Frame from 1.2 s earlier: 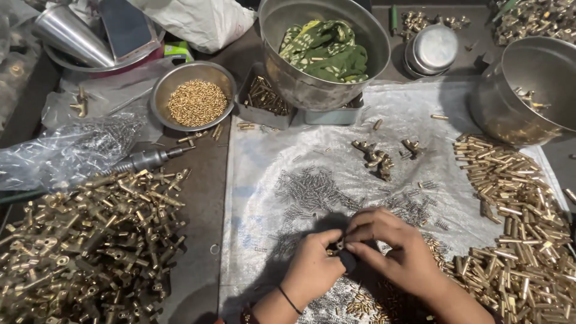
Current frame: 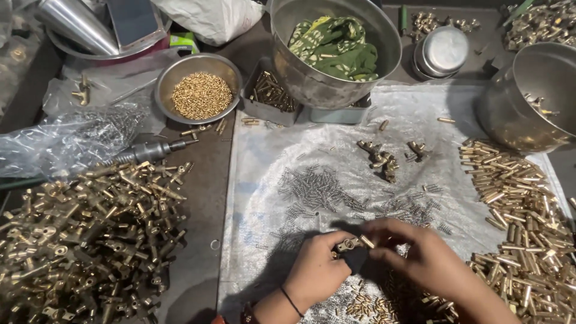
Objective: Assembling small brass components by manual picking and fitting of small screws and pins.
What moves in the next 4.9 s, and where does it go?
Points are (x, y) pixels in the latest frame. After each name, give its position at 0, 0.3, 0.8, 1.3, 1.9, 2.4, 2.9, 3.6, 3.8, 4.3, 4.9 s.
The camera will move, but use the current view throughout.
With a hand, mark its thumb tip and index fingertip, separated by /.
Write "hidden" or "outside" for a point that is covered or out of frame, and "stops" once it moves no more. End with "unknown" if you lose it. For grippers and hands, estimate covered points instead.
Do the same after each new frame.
handful of brass fittings: (346, 246) (347, 248) (344, 254) (333, 248) (329, 248) (336, 257) (335, 264) (339, 247) (339, 253) (342, 252) (336, 243)
left hand: (361, 252)/(360, 240) (364, 256)/(364, 244) (369, 260)/(370, 259) (338, 225)/(346, 232) (333, 214)/(344, 234) (337, 222)/(349, 243) (345, 232)/(351, 249) (346, 213)/(356, 238) (348, 217)/(357, 242) (351, 223)/(359, 244) (361, 246)/(354, 251)
right hand: (380, 253)/(370, 227) (376, 239)/(367, 229) (371, 255)/(365, 238) (362, 296)/(353, 281) (361, 298)/(354, 285) (362, 255)/(363, 244) (355, 260)/(360, 246) unknown

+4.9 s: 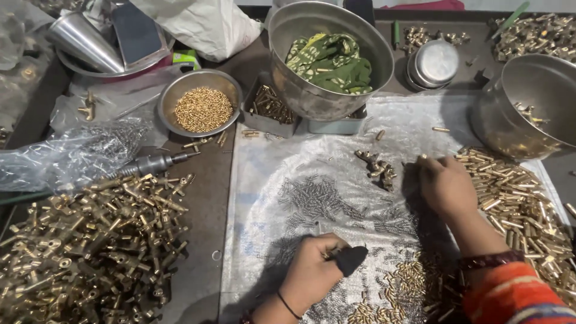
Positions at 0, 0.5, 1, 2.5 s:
handful of brass fittings: (335, 252) (340, 243) (346, 253) (355, 261)
left hand: (359, 254)/(353, 259) (361, 250)/(358, 250) (366, 259)/(365, 254) (371, 271)/(371, 260)
right hand: (423, 172)/(419, 158) (414, 167)/(412, 150) (435, 204)/(435, 195) (395, 254)/(388, 240)

